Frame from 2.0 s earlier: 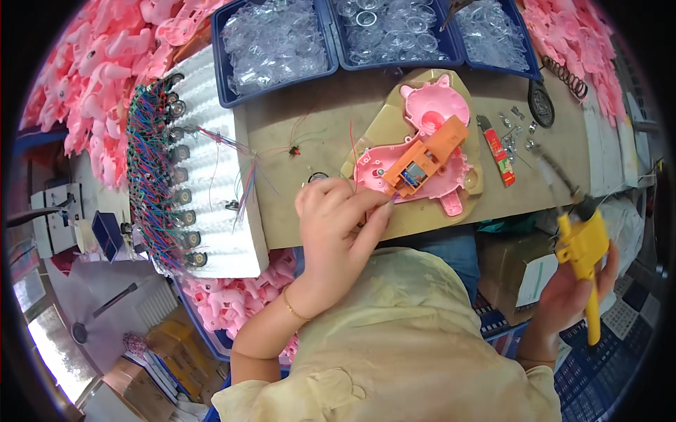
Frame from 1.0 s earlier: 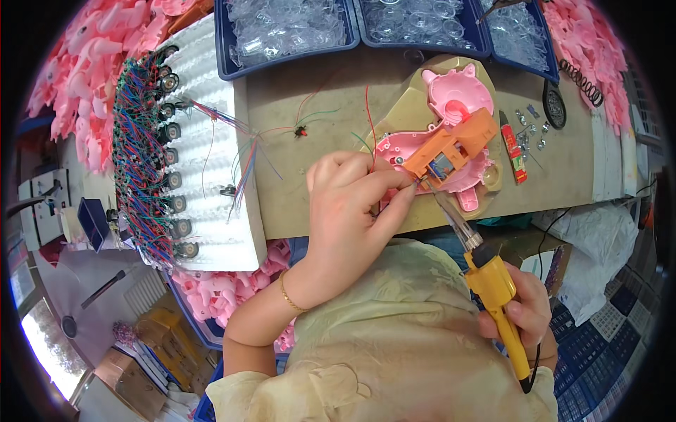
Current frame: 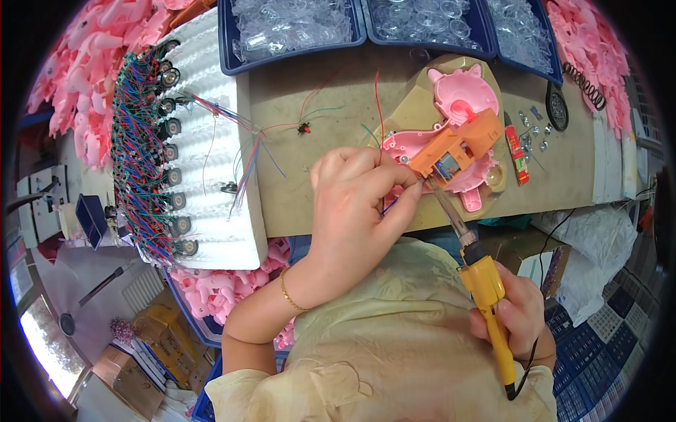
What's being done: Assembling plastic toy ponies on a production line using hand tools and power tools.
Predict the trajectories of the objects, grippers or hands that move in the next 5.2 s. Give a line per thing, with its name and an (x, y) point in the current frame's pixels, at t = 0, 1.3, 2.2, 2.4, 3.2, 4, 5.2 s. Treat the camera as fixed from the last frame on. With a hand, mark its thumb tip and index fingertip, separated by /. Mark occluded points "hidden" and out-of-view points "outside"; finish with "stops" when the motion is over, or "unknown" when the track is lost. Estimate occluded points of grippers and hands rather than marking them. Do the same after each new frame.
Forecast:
yellow soldering iron: (482, 282) (532, 268) (512, 270) (524, 266) (575, 228) (525, 272) (511, 272)
small round speaker with wire harness: (383, 205) (393, 198) (403, 198) (403, 197) hidden hidden hidden
left hand: (408, 188)/(404, 188) (416, 185)/(414, 183) (416, 187)/(418, 182) (416, 187)/(416, 181) (412, 185)/(416, 168) (411, 197)/(415, 185) (411, 195)/(414, 184)
right hand: (467, 316)/(495, 288) (520, 327)/(573, 280) (484, 321)/(527, 290) (496, 318)/(556, 283) (538, 304)/(573, 243) (509, 318)/(553, 273) (483, 317)/(522, 280)

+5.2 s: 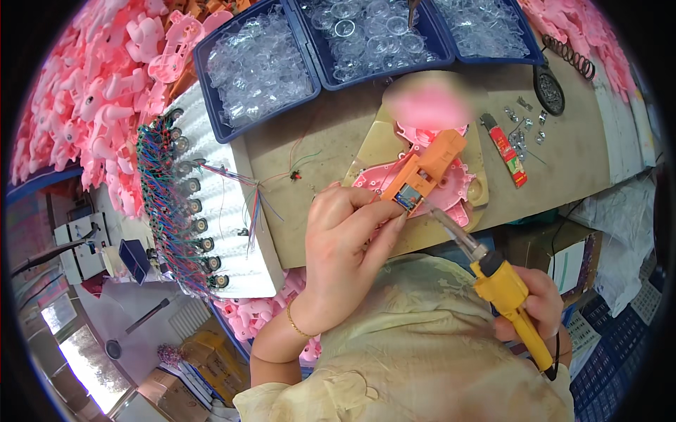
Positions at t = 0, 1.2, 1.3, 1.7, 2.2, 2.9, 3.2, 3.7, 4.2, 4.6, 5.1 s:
yellow soldering iron: (501, 287) (544, 255) (540, 257) (522, 271) (513, 278) (649, 172) (612, 102) stops
orange plastic gearbox: (425, 171) (399, 179) (399, 179) (402, 176) (398, 177) (389, 192) (405, 186) (403, 201) (454, 182) (438, 199) (416, 221)
small round speaker with wire harness: hidden (322, 204) (323, 204) (323, 203) (321, 204) (313, 214) (313, 210) (313, 204) (339, 117) (347, 118) (341, 138)
left hand: (394, 222)/(394, 212) (409, 213)/(406, 207) (410, 213)/(407, 207) (415, 213)/(408, 209) (412, 215)/(404, 210) (396, 224)/(391, 221) (332, 190)/(333, 177) (365, 242)/(362, 226) (354, 195)/(353, 167) (364, 225)/(356, 197) (369, 230)/(364, 208)
right hand: (486, 330)/(514, 294) (537, 316)/(575, 254) (533, 319)/(573, 258) (511, 321)/(549, 281) (497, 327)/(537, 295) (639, 197)/(648, 171) (612, 120)/(620, 105) (411, 179)/(402, 167) (507, 180)/(517, 171) (392, 212)/(369, 193) (398, 219)/(394, 210)

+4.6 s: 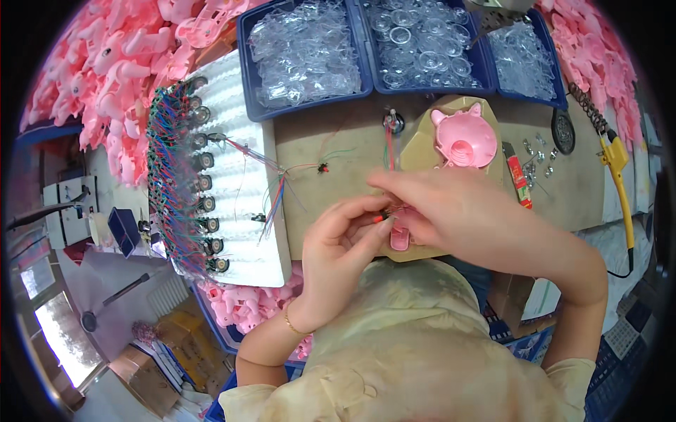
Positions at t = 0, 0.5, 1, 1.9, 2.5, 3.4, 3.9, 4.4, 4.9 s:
orange plastic gearbox: (463, 225) (439, 251) stops
small round speaker with wire harness: (393, 122) (385, 140) (383, 141) (381, 138) (359, 146) (379, 143) (385, 142) (392, 140) (384, 149)
left hand: (388, 227)/(384, 199) (389, 232)/(392, 211) (379, 242)/(387, 222) (379, 241)/(386, 206) (383, 180)/(372, 157) (397, 170)/(388, 169) (417, 178)/(409, 165) (398, 179)/(395, 167) (423, 195)/(428, 169)
right hand: (419, 218)/(399, 197) (423, 226)/(422, 217) (420, 217)/(421, 214) (396, 211)/(386, 179) (490, 181)/(492, 163) (449, 150)/(450, 147) (471, 218)/(474, 202) (436, 203)/(438, 189) (481, 238)/(482, 227)

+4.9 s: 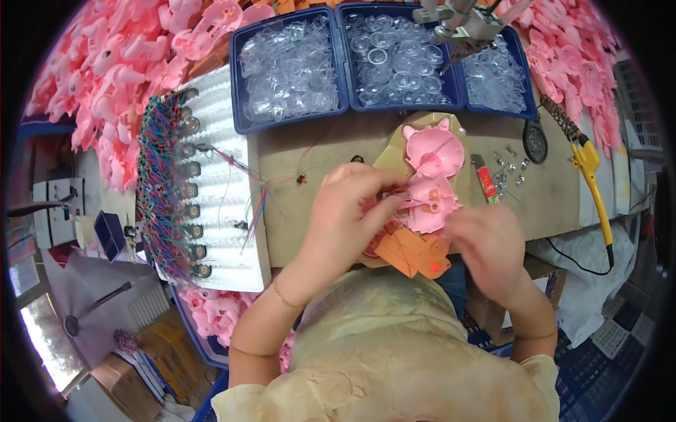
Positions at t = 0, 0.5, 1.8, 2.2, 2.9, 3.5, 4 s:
orange plastic gearbox: (412, 252) (412, 252) (412, 252) (404, 257) (411, 218) (412, 211) (428, 204)
left hand: (393, 204)/(397, 179) (388, 189)/(386, 178) (402, 189)/(400, 178) (388, 183)/(381, 175) (361, 246)/(369, 225) (364, 254)/(379, 226) (403, 235)/(421, 200)
right hand: (451, 242)/(450, 230) (410, 209)/(413, 203) (415, 205)/(412, 196) (405, 285)/(425, 244) (438, 235)/(419, 197) (432, 235)/(421, 189) (444, 229)/(449, 191)

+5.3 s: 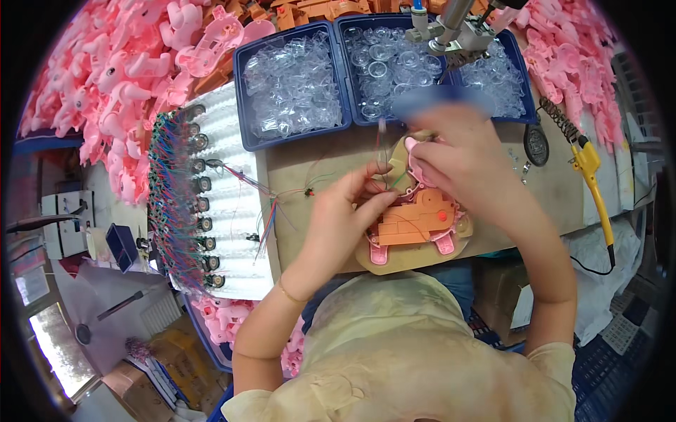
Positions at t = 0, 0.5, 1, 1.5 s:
small round speaker with wire harness: hidden (448, 168) (428, 176) (428, 175)
left hand: (391, 201)/(390, 186) (394, 196)/(389, 196) (405, 208)/(397, 200) (408, 203)/(401, 201)
right hand: (426, 166)/(418, 156) (448, 176)/(446, 154) (441, 182)/(437, 169) (443, 181)/(438, 167)

